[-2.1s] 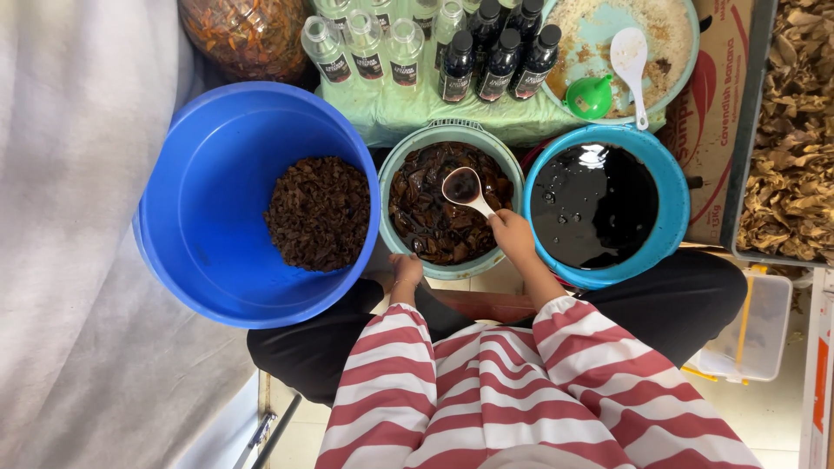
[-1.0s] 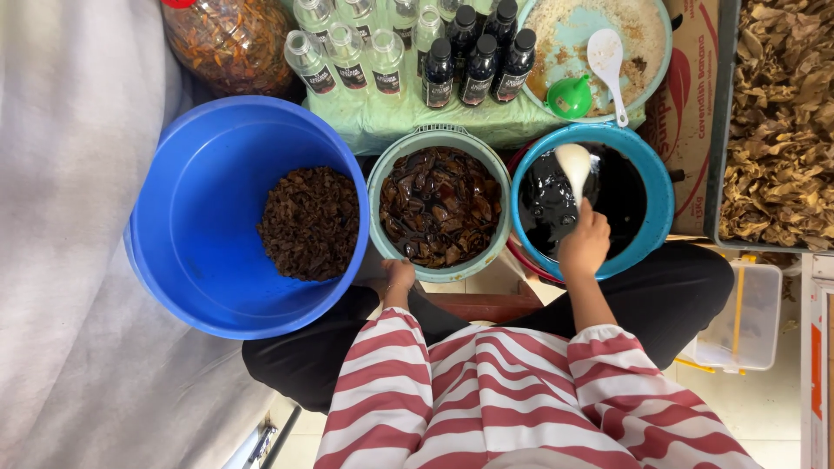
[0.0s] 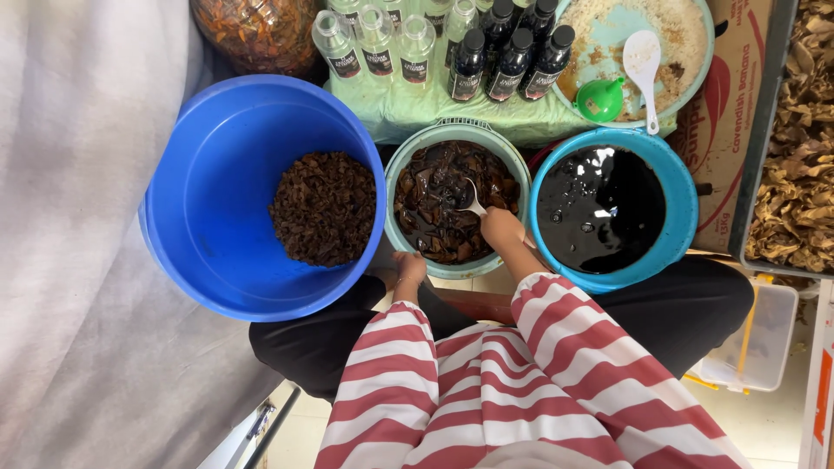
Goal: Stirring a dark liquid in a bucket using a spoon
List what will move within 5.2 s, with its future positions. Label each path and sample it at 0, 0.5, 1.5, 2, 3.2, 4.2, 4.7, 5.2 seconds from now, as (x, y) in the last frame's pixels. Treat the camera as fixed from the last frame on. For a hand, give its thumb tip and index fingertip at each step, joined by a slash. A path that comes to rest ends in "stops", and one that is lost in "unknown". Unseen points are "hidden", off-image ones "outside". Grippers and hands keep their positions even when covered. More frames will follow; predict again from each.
white plastic ladle: (473, 205) (481, 191) (612, 199) (469, 208) (491, 197) (570, 189) (470, 207) (469, 206)
right hand: (483, 213)/(491, 216) (495, 206)/(495, 205) (603, 248)/(615, 220) (477, 220)/(486, 220) (509, 214)/(511, 216) (577, 228)/(579, 206) (476, 214)/(489, 222) (477, 214)/(488, 219)

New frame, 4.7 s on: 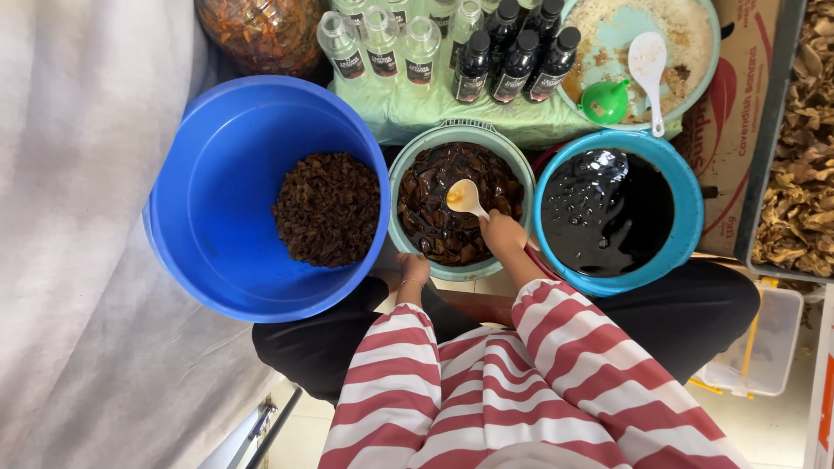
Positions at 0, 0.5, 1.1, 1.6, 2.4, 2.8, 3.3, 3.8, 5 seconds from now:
white plastic ladle: (474, 207) (474, 206) (499, 191) (607, 215) (475, 202) (477, 202) (474, 199) (524, 194) (470, 203)
right hand: (480, 214)/(494, 222) (482, 214)/(493, 219) (513, 210)/(518, 214) (606, 238)/(609, 240) (489, 213)/(492, 213) (488, 212)/(499, 217) (494, 210)/(493, 214) (547, 215)/(542, 215) (483, 213)/(495, 216)

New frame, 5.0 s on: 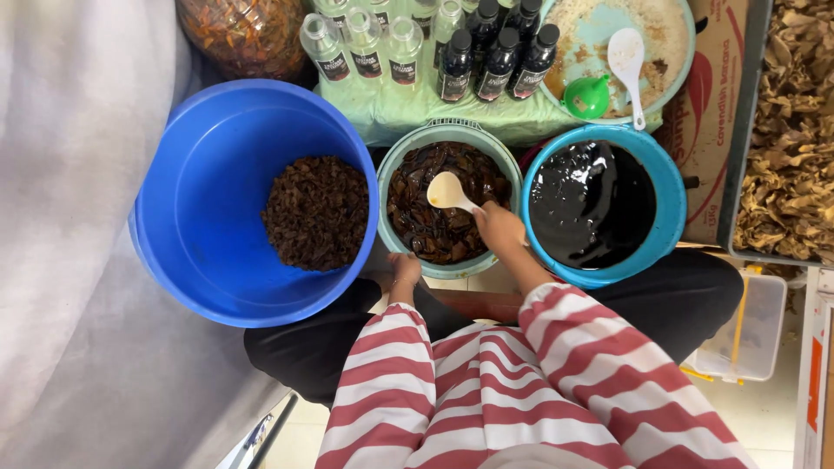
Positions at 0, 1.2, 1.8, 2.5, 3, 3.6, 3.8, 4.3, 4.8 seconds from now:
white plastic ladle: (460, 201) (474, 191) (589, 203) (496, 183) (462, 200) (461, 195) (467, 190) (568, 199) (604, 195)
right hand: (473, 210)/(485, 213) (493, 205)/(490, 212) (590, 227)/(597, 230) (510, 213)/(515, 207) (473, 209)/(480, 213) (479, 210)/(477, 216) (486, 208)/(484, 216) (572, 226)/(572, 229) (593, 241)/(603, 218)

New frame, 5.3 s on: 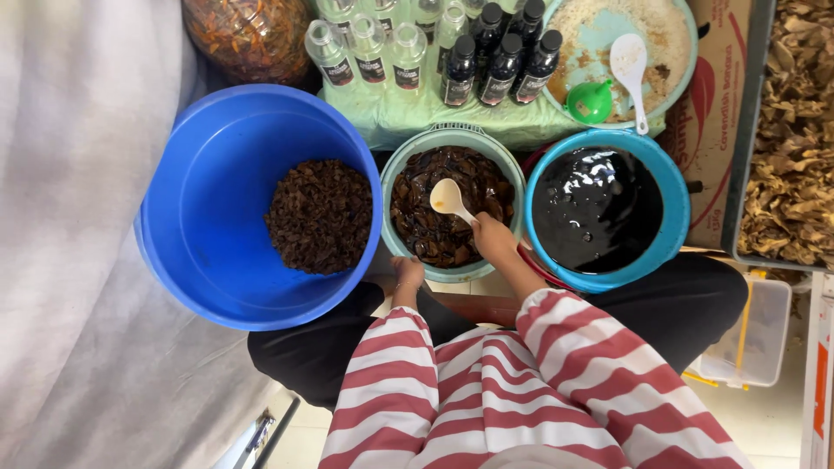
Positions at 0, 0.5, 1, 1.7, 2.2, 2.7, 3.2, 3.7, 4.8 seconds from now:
white plastic ladle: (459, 208) (462, 207) (472, 195) (593, 211) (619, 199) (461, 203) (464, 203) (472, 197) (602, 194)
right hand: (472, 221)/(476, 221) (473, 215)/(480, 216) (493, 211)/(489, 212) (594, 235)/(594, 237) (600, 248)/(614, 226) (479, 216)/(478, 216) (477, 215)/(484, 216) (492, 211)/(488, 212) (595, 241)/(605, 220)

